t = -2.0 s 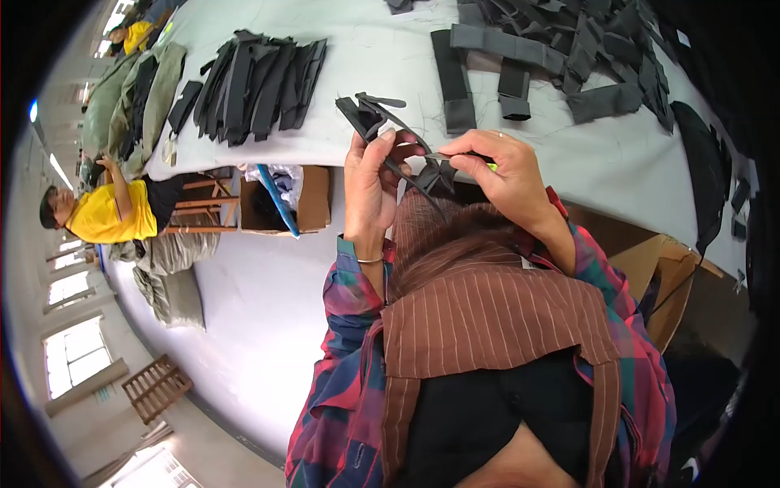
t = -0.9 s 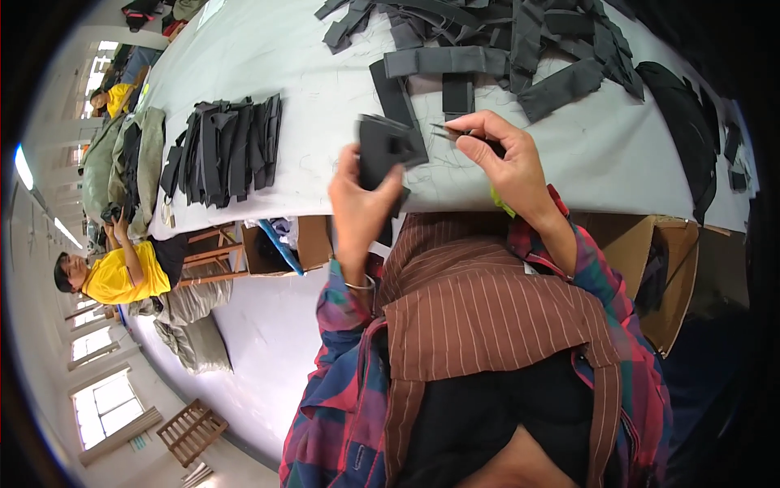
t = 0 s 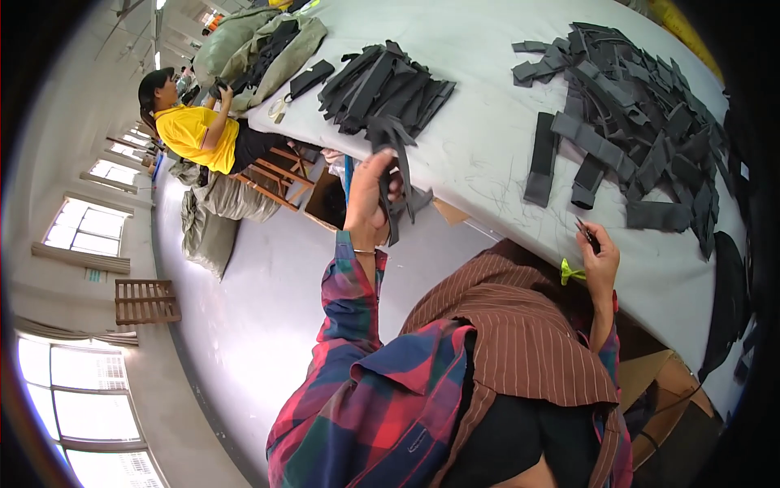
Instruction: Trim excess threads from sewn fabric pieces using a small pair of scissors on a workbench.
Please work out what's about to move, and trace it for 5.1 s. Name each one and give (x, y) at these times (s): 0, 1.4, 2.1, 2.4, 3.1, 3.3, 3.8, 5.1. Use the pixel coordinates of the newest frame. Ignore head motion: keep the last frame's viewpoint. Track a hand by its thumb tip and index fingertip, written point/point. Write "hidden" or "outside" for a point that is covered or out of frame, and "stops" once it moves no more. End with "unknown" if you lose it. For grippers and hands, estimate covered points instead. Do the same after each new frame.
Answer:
small thread snips with a neon green ribbon: (589, 235) (595, 256) (605, 242) (605, 243) (608, 241) (606, 241) (607, 243) (612, 246)
bunch of dark gray fabric strips: (396, 177) (373, 82) hidden hidden hidden hidden hidden hidden
left hand: (388, 152)/(395, 159) (436, 98)/(425, 71) (534, 275)/(548, 238) (546, 289)/(549, 283) (521, 263)/(527, 259) (514, 235)/(519, 229) (528, 218)/(533, 194) (540, 178)/(543, 172)
right hand: (580, 235)/(584, 226) (586, 252)/(586, 245) (595, 237)/(594, 232) (594, 238)/(593, 233) (598, 236)/(597, 232) (596, 237)/(596, 234) (595, 239)/(594, 235) (603, 238)/(598, 237)

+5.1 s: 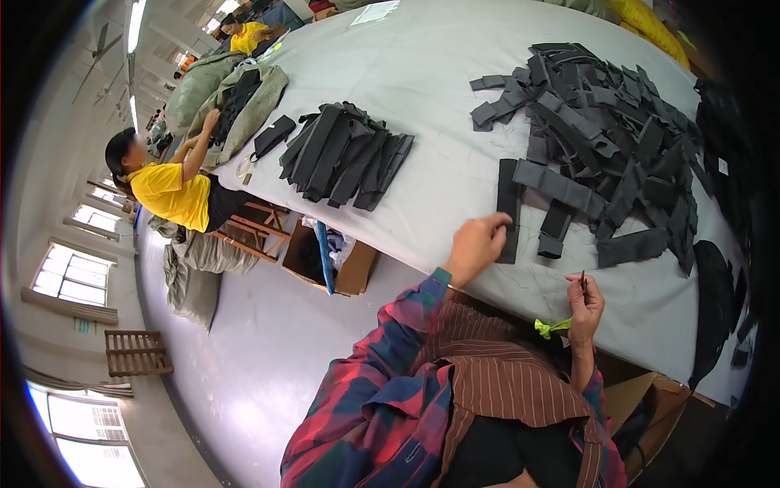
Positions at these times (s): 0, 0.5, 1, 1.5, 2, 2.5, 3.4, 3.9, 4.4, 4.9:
small thread snips with a neon green ribbon: (584, 287) (580, 292) (557, 278) (521, 265) (512, 265) (527, 274) (594, 246) (545, 256) (536, 258) (549, 272)
dark gray sewn fabric strip: (508, 205) (505, 200) (465, 228) (462, 239) (474, 249) (474, 246) (511, 237) (493, 231) stops
left hand: (504, 230)/(508, 222) (514, 228)/(494, 183) (446, 189)/(469, 189) (435, 200)/(465, 199) (451, 204)/(480, 208) (450, 206)/(476, 207) (430, 214)/(456, 201) (502, 255)/(515, 234) (502, 255)/(513, 236) (504, 241)/(516, 238)
right hand: (573, 280)/(568, 279) (569, 287)/(565, 287) (545, 286)/(549, 268) (516, 269)/(520, 256) (504, 268)/(511, 257) (511, 278)/(515, 272) (573, 244)/(577, 248) (529, 258)/(529, 258) (523, 259)/(526, 260) (534, 275)/(541, 259)

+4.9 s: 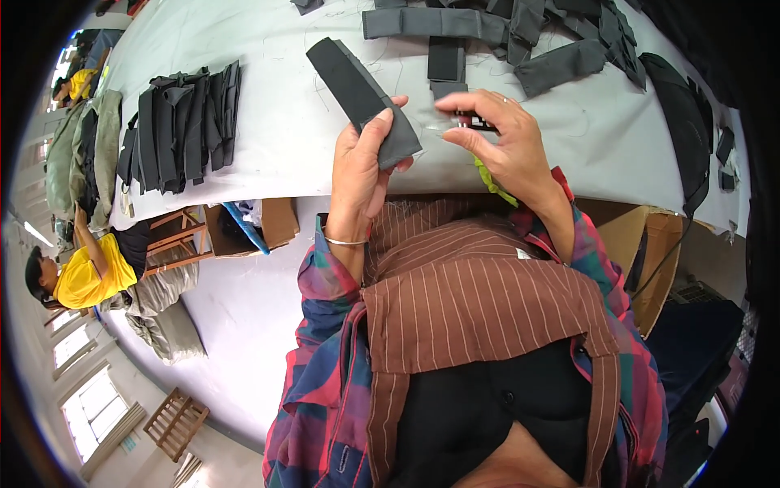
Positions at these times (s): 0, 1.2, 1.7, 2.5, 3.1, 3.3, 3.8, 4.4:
small thread snips with a neon green ribbon: (463, 123) (451, 152) (437, 159) (477, 156) (477, 116) (477, 121) (477, 124) (463, 133)
dark gray sewn fabric strip: (363, 101) (374, 108) (374, 108) (402, 123) (423, 191) (413, 192) (408, 197) (408, 197)
left hand: (384, 110)/(403, 100) (386, 115)/(407, 104) (388, 116)/(405, 99) (397, 124)/(449, 141) (406, 128)/(430, 110) (390, 123)/(409, 100) (411, 142)/(398, 115) (409, 147)/(406, 118)
right hand: (443, 135)/(444, 111) (446, 159)/(446, 142) (438, 169)/(437, 154) (438, 159)/(435, 146) (469, 120)/(453, 104) (465, 125)/(455, 103) (462, 136)/(461, 115) (462, 142)/(459, 122)

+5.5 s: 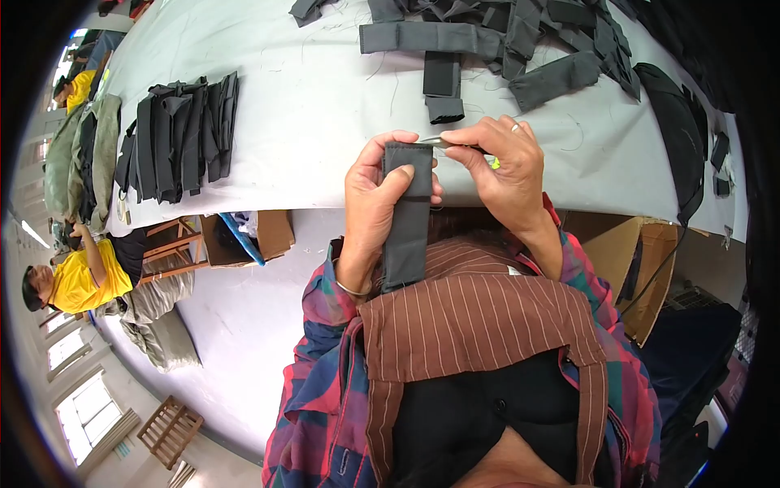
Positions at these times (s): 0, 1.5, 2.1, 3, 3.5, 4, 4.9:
small thread snips with a neon green ribbon: (448, 144) (428, 170) (408, 183) (449, 146) (455, 170) (446, 201) (423, 201)
dark gray sewn fabric strip: (406, 213) (398, 198) (401, 203) (405, 202) (414, 222) (418, 149) (425, 134)
left hand: (409, 167)/(411, 134) (363, 134)/(393, 140) (357, 142)/(387, 133) (376, 143)/(377, 148) (417, 229)/(409, 180) (404, 152)/(401, 146) (421, 143)/(416, 139)
right hand: (449, 153)/(450, 140) (428, 181)/(430, 160) (407, 190)/(411, 175) (427, 159)/(437, 145) (433, 174)/(440, 165) (445, 197)/(433, 192) (439, 186)/(423, 181)

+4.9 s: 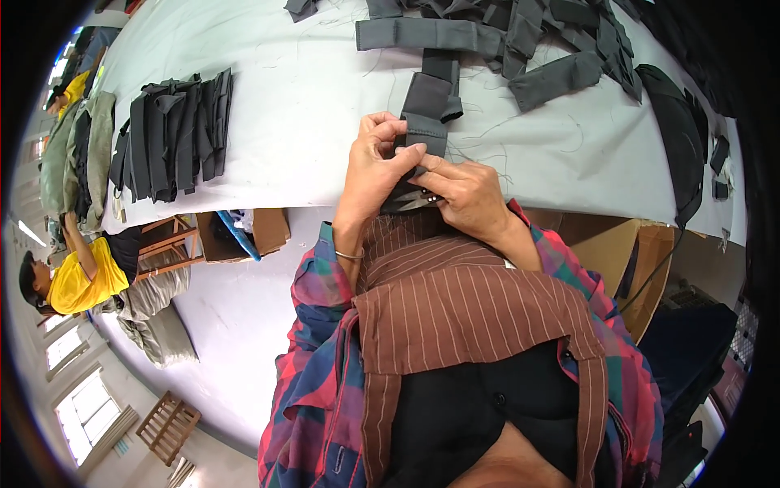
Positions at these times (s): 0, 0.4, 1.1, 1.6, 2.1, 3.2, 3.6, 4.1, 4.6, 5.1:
small thread snips with a neon green ribbon: (419, 200) (475, 152) (456, 138) (448, 154) (452, 116) (463, 158) (470, 156) (478, 132) (476, 150) (468, 152)
dark gray sewn fabric strip: (423, 132) (401, 127) (411, 119) (407, 130) (428, 155) (424, 138) (437, 143) (419, 162) (409, 170) (424, 171)
left hand: (418, 141)/(414, 137) (404, 144)/(387, 130) (415, 162)/(405, 132) (428, 171)/(423, 136) (436, 194)/(434, 162) (429, 168)/(424, 144) (446, 173)/(441, 150) (417, 164)/(421, 142) (407, 171)/(407, 151) (420, 177)/(421, 152)
right hand: (436, 185)/(420, 179) (445, 170)/(440, 154) (423, 144)/(419, 124) (442, 159)/(423, 141) (465, 144)/(439, 124) (459, 150)/(442, 129) (458, 152)/(463, 139) (456, 134)/(461, 124) (467, 156)/(469, 141) (465, 159)/(470, 150)

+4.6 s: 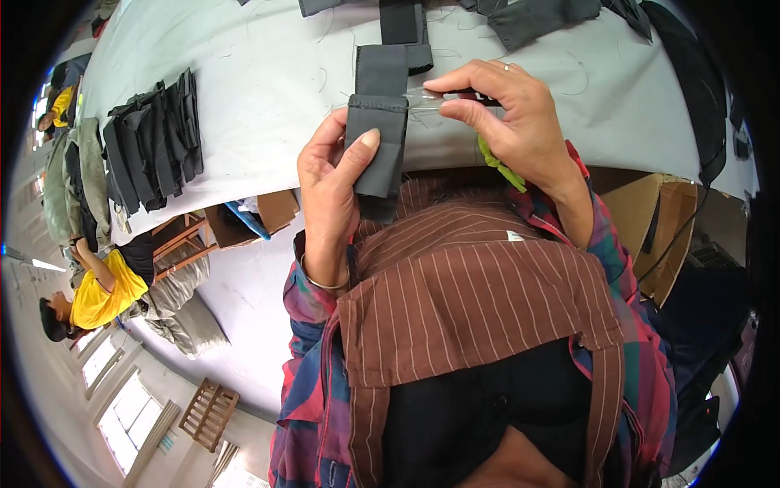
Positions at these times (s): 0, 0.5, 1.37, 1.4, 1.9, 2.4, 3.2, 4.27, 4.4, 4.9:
small thread snips with a neon green ribbon: (451, 98) (441, 101) (427, 109) (425, 110) (419, 114) (485, 61) (446, 156) (401, 139) (399, 100) (393, 66)
dark gray sewn fabric strip: (378, 132) (393, 131) (397, 116) (398, 116) (395, 117) (413, 115) (379, 96) (345, 99) (348, 101) (376, 121)
left hand: (374, 133)/(374, 110) (388, 138)/(388, 109) (396, 147)/(398, 122) (396, 147)/(398, 122) (395, 146)/(394, 120) (401, 152)/(402, 126) (376, 124)/(363, 91) (336, 108)/(341, 106) (334, 109)/(340, 99) (354, 124)/(352, 92)
right hand: (441, 106)/(441, 88) (439, 110)/(443, 98) (432, 113)/(438, 102) (430, 116)/(436, 104) (423, 122)/(430, 107) (444, 84)/(459, 58) (443, 138)/(422, 127) (410, 142)/(409, 127) (403, 116)/(404, 100) (393, 79)/(397, 59)

